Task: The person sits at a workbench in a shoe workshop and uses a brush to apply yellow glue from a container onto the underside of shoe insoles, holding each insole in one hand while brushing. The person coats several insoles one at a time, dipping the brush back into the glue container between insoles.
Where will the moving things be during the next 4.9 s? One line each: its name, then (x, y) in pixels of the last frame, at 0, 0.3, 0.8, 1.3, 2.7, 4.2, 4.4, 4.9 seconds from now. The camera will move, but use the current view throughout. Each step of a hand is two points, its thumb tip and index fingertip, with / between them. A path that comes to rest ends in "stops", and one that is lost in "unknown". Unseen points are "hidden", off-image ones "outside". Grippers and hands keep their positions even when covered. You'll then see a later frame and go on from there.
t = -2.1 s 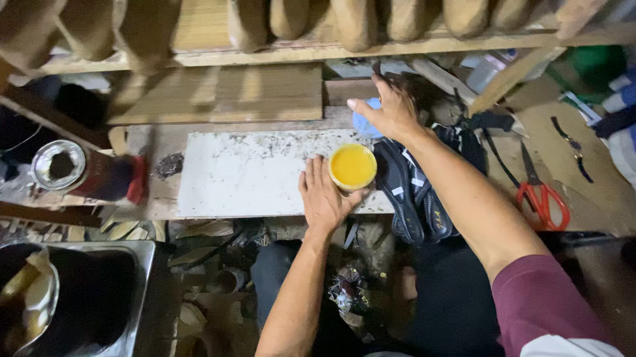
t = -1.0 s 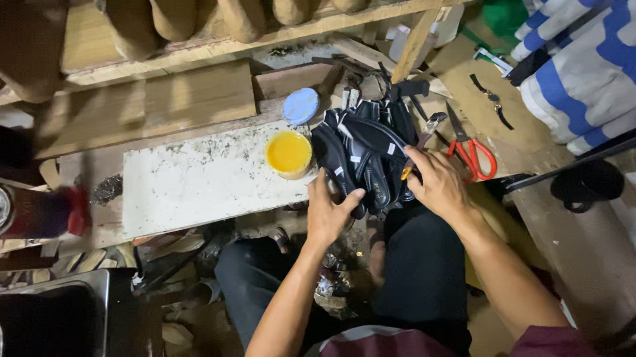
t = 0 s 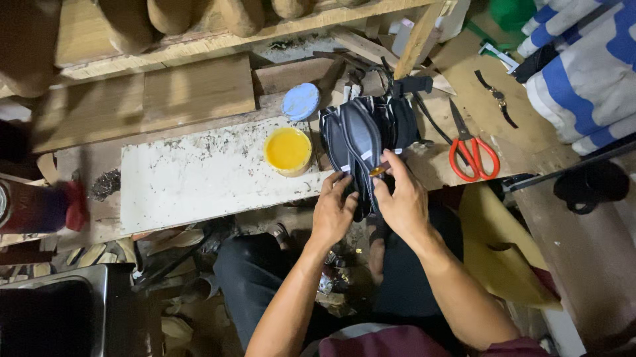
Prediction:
glue brush with yellow-tipped handle: (396, 159) (389, 153) (385, 148) (368, 172) hidden (344, 190) (346, 190) (343, 182)
small stack of beige and black insoles: (354, 151) (347, 153) (341, 155) (339, 170) (343, 229) (330, 262) (331, 264) (314, 276)
left hand: (354, 197)/(348, 179) (351, 201)/(346, 179) (329, 177)/(334, 163) (341, 192)/(338, 179) (348, 260)/(348, 225) (348, 314)/(331, 252) (343, 311)/(325, 251) (325, 294)/(334, 272)
right hand: (377, 180)/(387, 152) (366, 180)/(373, 148) (355, 175)/(372, 143) (343, 199)/(363, 166) (356, 208)/(375, 166) (315, 250)/(328, 195) (317, 235)/(330, 194) (322, 219)/(332, 194)

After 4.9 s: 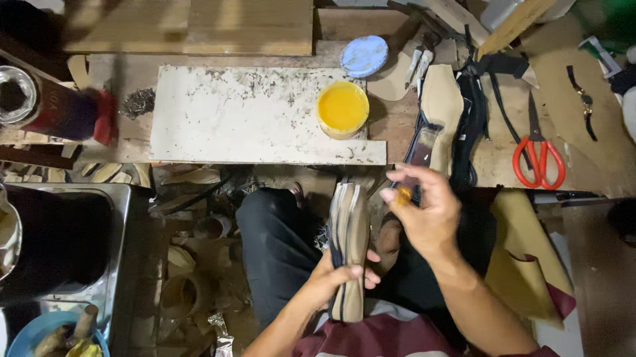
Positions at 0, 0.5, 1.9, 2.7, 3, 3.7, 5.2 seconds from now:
glue brush with yellow-tipped handle: (419, 159) (426, 140) (345, 97) (379, 110) (359, 154) (343, 184) (360, 95)
small stack of beige and black insoles: (348, 248) (315, 238) (295, 222) (305, 218) (314, 215) (312, 202) (284, 204)
beige insole with black edge: hidden (324, 238) (303, 221) (313, 217) (324, 215) (323, 201) (295, 205)
left hand: (360, 269)/(369, 248) (323, 250)/(331, 235) (292, 228)/(302, 208) (299, 224)/(316, 206) (310, 222)/(323, 206) (291, 197)/(332, 196) (279, 218)/(293, 198)
right hand: (384, 194)/(401, 169) (447, 129)/(444, 127) (338, 107)/(346, 102) (366, 130)/(368, 124) (341, 170)/(349, 155) (329, 200)/(331, 192) (344, 105)/(348, 103)

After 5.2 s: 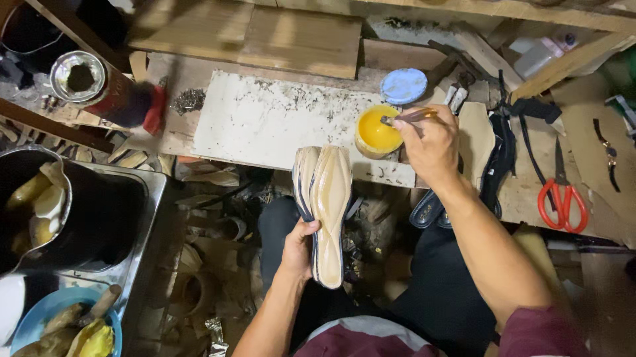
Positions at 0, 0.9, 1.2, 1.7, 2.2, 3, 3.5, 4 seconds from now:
glue brush with yellow-tipped handle: (410, 118) (433, 149) (404, 194) (415, 168) (374, 254) (364, 262) (435, 164) (363, 238)
small stack of beige and black insoles: (320, 210) (345, 219) (336, 207) (341, 206) (321, 195) (324, 187) (338, 210) (327, 204)
beige insole with black edge: (331, 213) (359, 223) (352, 210) (357, 209) (336, 194) (340, 188) (358, 219) (341, 206)
left hand: (315, 223)/(328, 207) (335, 236)/(355, 214) (333, 223)/(351, 203) (337, 221)/(351, 200) (322, 201)/(339, 194) (328, 201)/(331, 178) (341, 235)/(349, 204) (325, 214)/(334, 191)
right hand: (394, 125)/(398, 124) (415, 161)/(412, 152) (388, 209)/(385, 201) (395, 176)/(397, 170) (359, 266)/(360, 252) (352, 268)/(351, 257) (411, 167)/(417, 157) (348, 245)/(350, 231)

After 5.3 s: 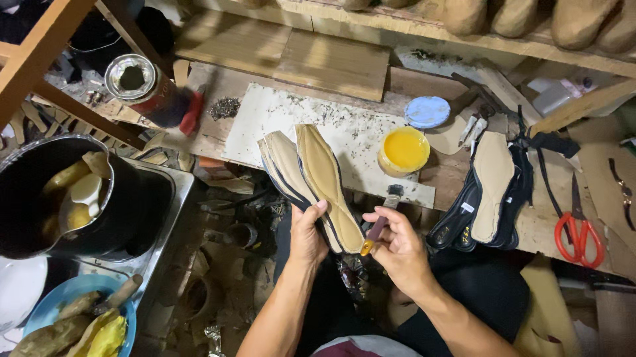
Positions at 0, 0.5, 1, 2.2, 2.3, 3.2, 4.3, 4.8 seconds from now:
glue brush with yellow-tipped handle: (381, 221) (377, 209) (302, 120) (292, 103) (337, 118) (448, 141) (393, 212) (382, 259)
small stack of beige and black insoles: (297, 183) (303, 203) (285, 207) (295, 192) (298, 197) (339, 226) (357, 227) (352, 208)
beige insole with black edge: (328, 187) (330, 177) (276, 95) (208, 49) stops
beige insole with black edge: hidden (305, 203) (286, 207) (297, 192) (300, 197) (342, 227) (365, 226) (359, 206)
left hand: (323, 205)/(314, 181) (301, 209)/(316, 198) (277, 216)/(309, 205) (285, 196)/(309, 191) (288, 199)/(311, 192) (331, 232)/(349, 214) (343, 221)/(372, 221) (353, 221)/(358, 194)
right hand: (369, 245)/(377, 210) (367, 235)/(373, 199) (296, 139)/(300, 107) (289, 110)/(285, 101) (329, 124)/(329, 116) (439, 152)/(445, 149) (382, 225)/(382, 220) (375, 267)/(380, 256)

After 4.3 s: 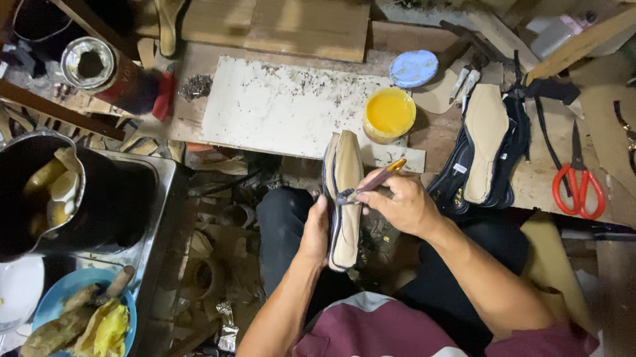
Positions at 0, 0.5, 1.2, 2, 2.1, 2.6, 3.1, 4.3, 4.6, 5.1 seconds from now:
glue brush with yellow-tipped handle: (373, 181) (363, 231) (441, 130) (418, 172) (423, 162) (387, 226) (378, 240) (429, 182) (384, 245) (406, 230)
small stack of beige and black insoles: (339, 200) (332, 182) (356, 204) (350, 195) (351, 191) (341, 171) (344, 169) (354, 194) (328, 177) (307, 167)
beige insole with black edge: (347, 198) (340, 177) (367, 201) (357, 192) (358, 188) (348, 167) (349, 165) (359, 188) (332, 173) (310, 162)
left hand: (323, 196)/(355, 193) (333, 194)/(338, 166) (345, 216)/(362, 191) (341, 208)/(358, 183) (344, 201)/(358, 176) (338, 179)/(347, 155) (345, 178)/(348, 156) (349, 208)/(361, 177) (327, 188)/(332, 160) (311, 179)/(309, 150)
right hand: (362, 196)/(362, 191) (356, 240)/(360, 229) (416, 138)/(420, 126) (398, 187)/(395, 179) (396, 179)/(396, 171) (377, 233)/(379, 220) (369, 239)/(365, 230) (401, 178)/(412, 170) (370, 253)/(371, 240) (386, 233)/(388, 222)

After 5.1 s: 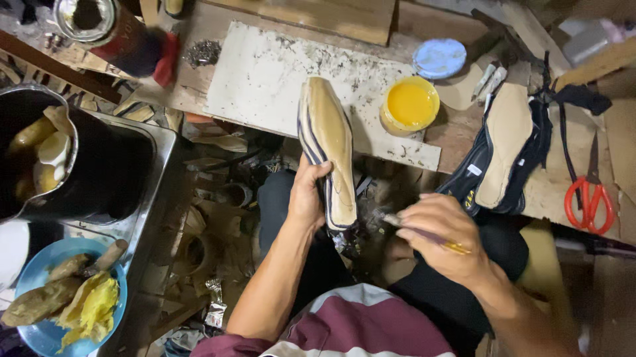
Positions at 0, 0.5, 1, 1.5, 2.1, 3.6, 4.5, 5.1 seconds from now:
glue brush with yellow-tipped handle: (425, 233) (383, 194) (364, 162) (268, 31) outside (471, 85) (414, 161) (381, 223)
small stack of beige and black insoles: (322, 154) (307, 153) (267, 162) (254, 159) (247, 152) (332, 191) (370, 206) (352, 185)
beige insole with black edge: (332, 151) (333, 155) (286, 121) outside outside outside stops
left hand: (326, 167)/(326, 136) (335, 173)/(319, 143) (275, 171)/(273, 149) (258, 169)/(262, 149) (245, 158)/(254, 141) (333, 199)/(338, 177) (369, 219)/(370, 175) (348, 192)/(353, 157)
right hand: (403, 234)/(407, 222) (372, 212)/(380, 180) (349, 187)/(361, 143) (259, 58)/(267, 12) outside (450, 99)/(459, 92) (394, 178)/(396, 167) (370, 234)/(374, 223)

